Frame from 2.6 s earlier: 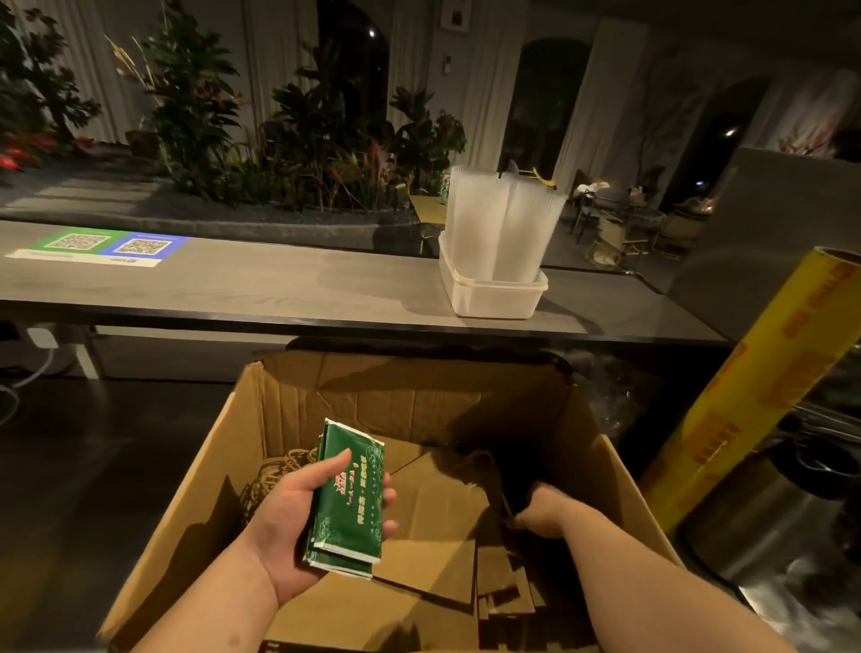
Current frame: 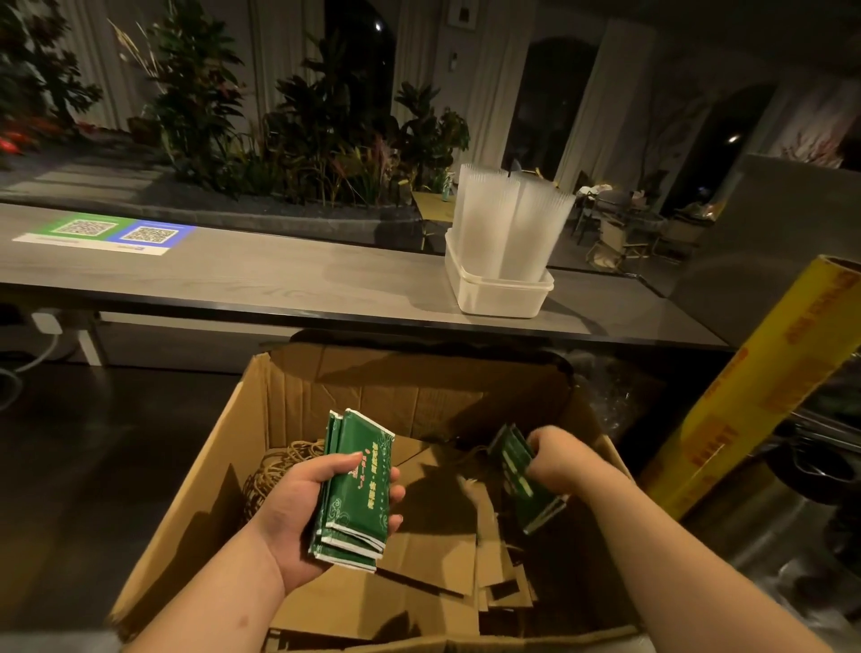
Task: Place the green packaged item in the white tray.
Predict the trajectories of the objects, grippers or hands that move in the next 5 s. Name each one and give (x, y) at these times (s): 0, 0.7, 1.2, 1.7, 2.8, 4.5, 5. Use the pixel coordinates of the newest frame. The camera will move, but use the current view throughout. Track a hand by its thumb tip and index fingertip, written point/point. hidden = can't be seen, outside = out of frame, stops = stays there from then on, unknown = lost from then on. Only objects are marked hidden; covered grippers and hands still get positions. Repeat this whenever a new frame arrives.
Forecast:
stack of green packets: (354, 490) (350, 489) (350, 485) (348, 494) (304, 489) hidden hidden
green packet: (526, 481) (357, 481) (355, 476) (354, 486) hidden hidden hidden
green packet: hidden hidden hidden (526, 451) (415, 479) hidden hidden
left hand: (361, 456)/(386, 458) (353, 461)/(377, 456) (352, 436)/(384, 451) (350, 445)/(380, 457) (312, 449)/(327, 458) unknown
right hand: (531, 467)/(522, 446) (417, 441)/(419, 445) unknown

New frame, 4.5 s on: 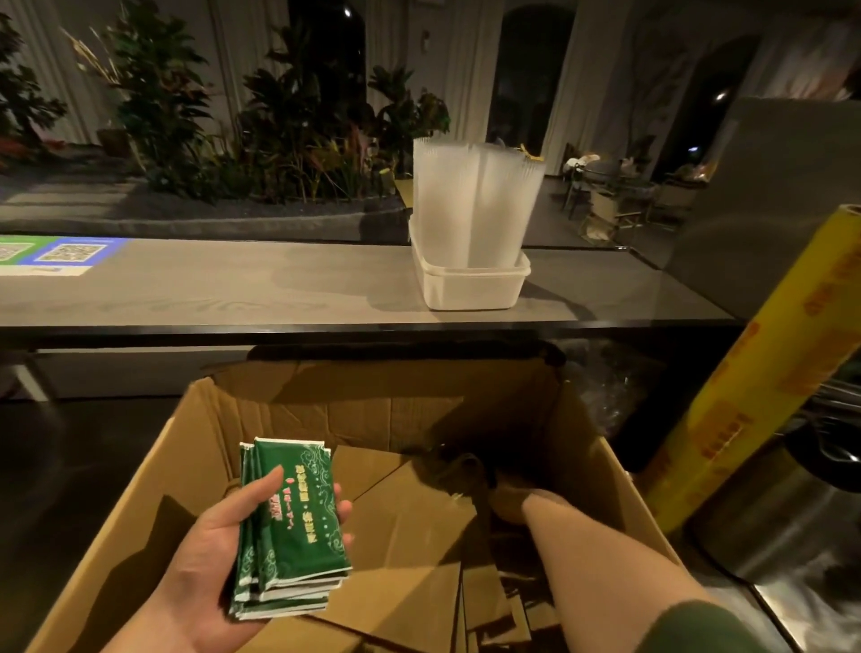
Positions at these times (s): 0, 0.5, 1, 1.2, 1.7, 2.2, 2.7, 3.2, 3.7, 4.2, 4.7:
stack of green packets: hidden hidden (289, 528) (296, 522) (279, 539) (261, 517) (260, 530) (315, 564) outside outside outside
green packet: hidden hidden hidden (451, 443) (319, 482) hidden hidden hidden hidden hidden hidden

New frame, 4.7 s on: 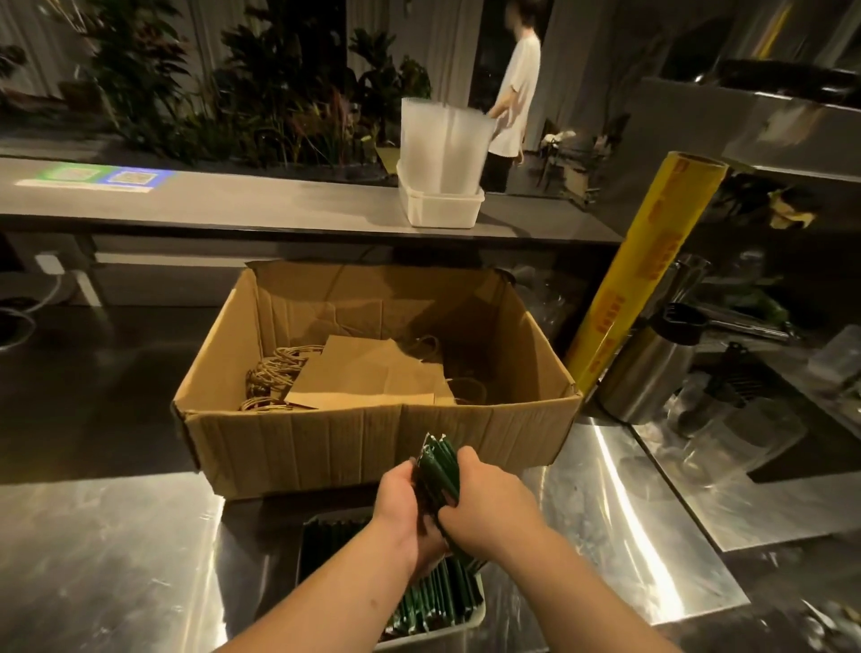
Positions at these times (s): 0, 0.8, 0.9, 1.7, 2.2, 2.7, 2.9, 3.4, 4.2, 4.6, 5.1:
stack of green packets: (439, 482) (426, 464) (430, 462) (489, 518) (470, 534) (452, 519) (446, 526) (448, 541) hidden hidden hidden
left hand: (425, 461)/(462, 480) (421, 432)/(457, 454) (424, 431)/(457, 451) (416, 586)/(478, 542) (414, 584)/(469, 541) (413, 570)/(447, 543) (412, 548)/(441, 531) (432, 539)/(444, 514) (438, 562)/(450, 512) (445, 565)/(453, 525) (318, 537)/(290, 540)
right hand: (439, 503)/(450, 464) (429, 485)/(436, 450) (434, 483)/(441, 452) (488, 521)/(498, 494) (468, 538)/(475, 507) (456, 537)/(467, 506) (445, 552)/(461, 518) (456, 556)/(450, 537) (463, 530)/(459, 528) (462, 531)/(457, 531) (469, 552)/(475, 540)

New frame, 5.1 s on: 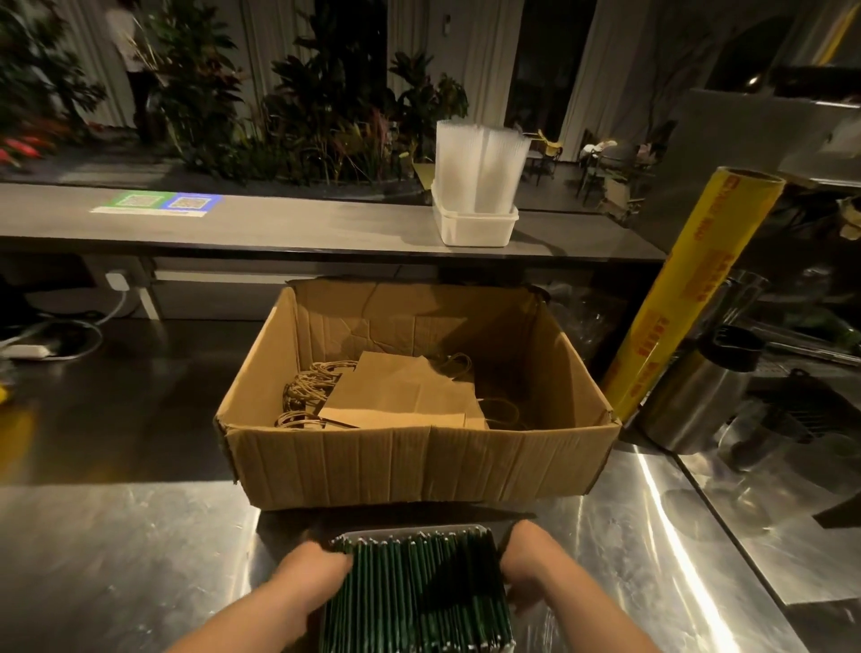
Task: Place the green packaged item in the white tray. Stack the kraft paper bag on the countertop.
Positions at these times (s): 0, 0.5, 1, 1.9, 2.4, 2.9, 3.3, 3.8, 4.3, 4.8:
white tray of green packets: (416, 595) (410, 581) (446, 361) (592, 209) (556, 204) (561, 214) stops
kraft paper bag: hidden hidden hidden hidden hidden hidden (374, 423) (378, 420) (378, 340) (299, 343)
left hand: (346, 556)/(319, 556) (323, 571)/(318, 570) (352, 318)/(355, 328) (578, 215)/(577, 222) (553, 228)/(547, 225) (488, 237)/(503, 242) (350, 380)/(357, 369) (348, 384)/(351, 371) (347, 365)/(323, 342) (297, 359)/(279, 332)
right hand: (497, 582)/(504, 570) (502, 562)/(505, 548) (537, 336)/(530, 350) (614, 230)/(609, 223) (568, 218)/(572, 219) (523, 245)/(517, 249) (391, 430)/(390, 397) (406, 441)/(387, 390) (417, 335)/(403, 334) (404, 393)/(406, 377)

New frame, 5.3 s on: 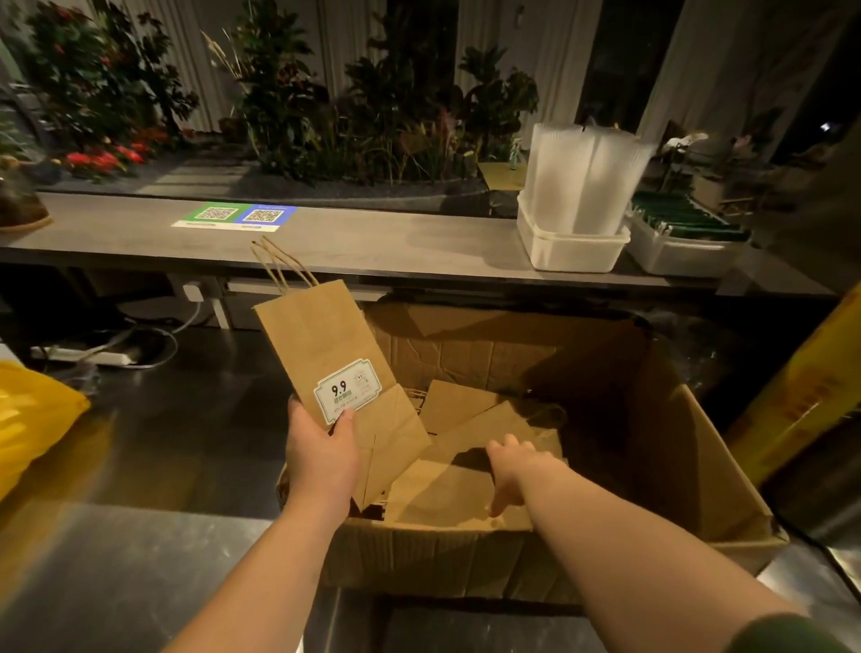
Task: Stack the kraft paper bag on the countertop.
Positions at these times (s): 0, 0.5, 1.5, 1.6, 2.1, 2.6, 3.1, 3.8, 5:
kraft paper bag: (343, 390) (350, 399) (362, 406) (363, 408) (343, 403) (368, 414) (352, 382) hidden hidden
kraft paper bag: (464, 487) (470, 461) (388, 403) (385, 401) (361, 395) (383, 413) (356, 375) hidden hidden
kraft paper bag: hidden hidden (478, 502) (478, 502) (468, 488) (423, 356) (411, 411) (375, 394) hidden
kraft paper bag: hidden hidden hidden hidden hidden hidden hidden (481, 484) (401, 405)
left hand: (348, 406)/(321, 381) (354, 412)/(329, 394) (384, 409)/(375, 387) (377, 411)/(368, 387) (349, 404)/(343, 386) (369, 403)/(345, 375) (367, 386)/(367, 362) (373, 411)/(331, 367) (388, 410)/(361, 361)
right hand: (494, 505)/(486, 445) (504, 442)/(502, 427) (411, 421)/(393, 414) (457, 402)/(450, 392) (490, 466)/(488, 452) (477, 345)/(476, 337) (428, 400)/(429, 396) (516, 469)/(546, 454) (425, 320)/(406, 338)

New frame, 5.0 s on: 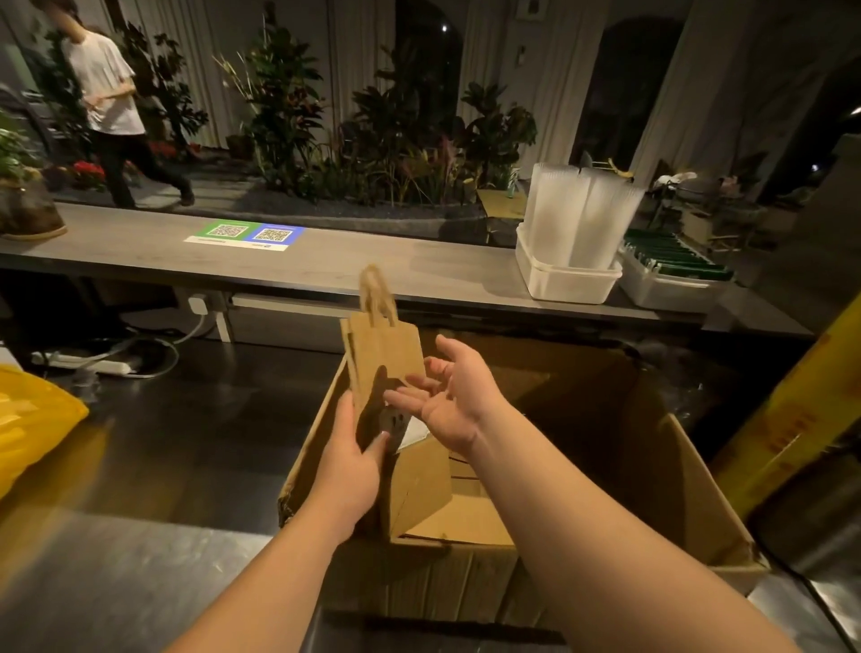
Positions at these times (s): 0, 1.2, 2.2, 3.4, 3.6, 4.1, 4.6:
kraft paper bag: (401, 424) (357, 415) hidden hidden hidden hidden hidden
kraft paper bag: hidden (463, 438) (388, 401) (342, 386) (337, 387) (305, 369) hidden
kraft paper bag: hidden hidden hidden (476, 402) (484, 366) (370, 391) (335, 386)
left hand: (388, 428)/(364, 380) (336, 409)/(329, 387) (384, 404)/(342, 370) (339, 405)/(310, 369) (335, 401)/(306, 369) (325, 379)/(325, 365) (327, 398)/(293, 370)
right hand: (427, 344)/(409, 360) (509, 444)/(501, 420) (406, 406)/(425, 364) (507, 403)/(499, 392) (521, 367)/(509, 354) (398, 384)/(391, 372) (452, 505)/(454, 446)

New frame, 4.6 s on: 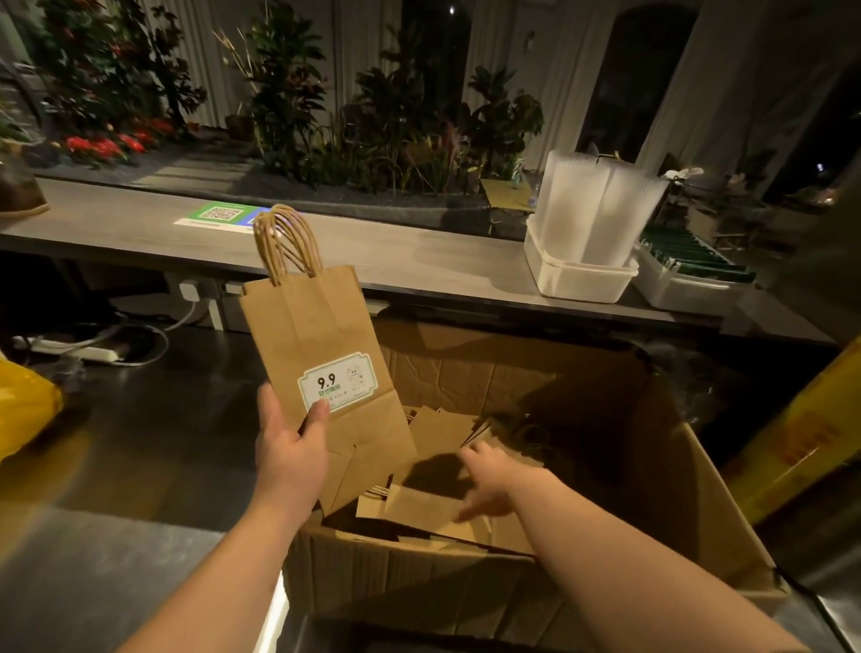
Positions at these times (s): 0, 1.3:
kraft paper bag: (331, 385) (303, 367)
kraft paper bag: (451, 501) (379, 396)
left hand: (322, 399)/(285, 367) (325, 398)/(319, 365)
right hand: (452, 511)/(455, 449) (409, 376)/(392, 376)

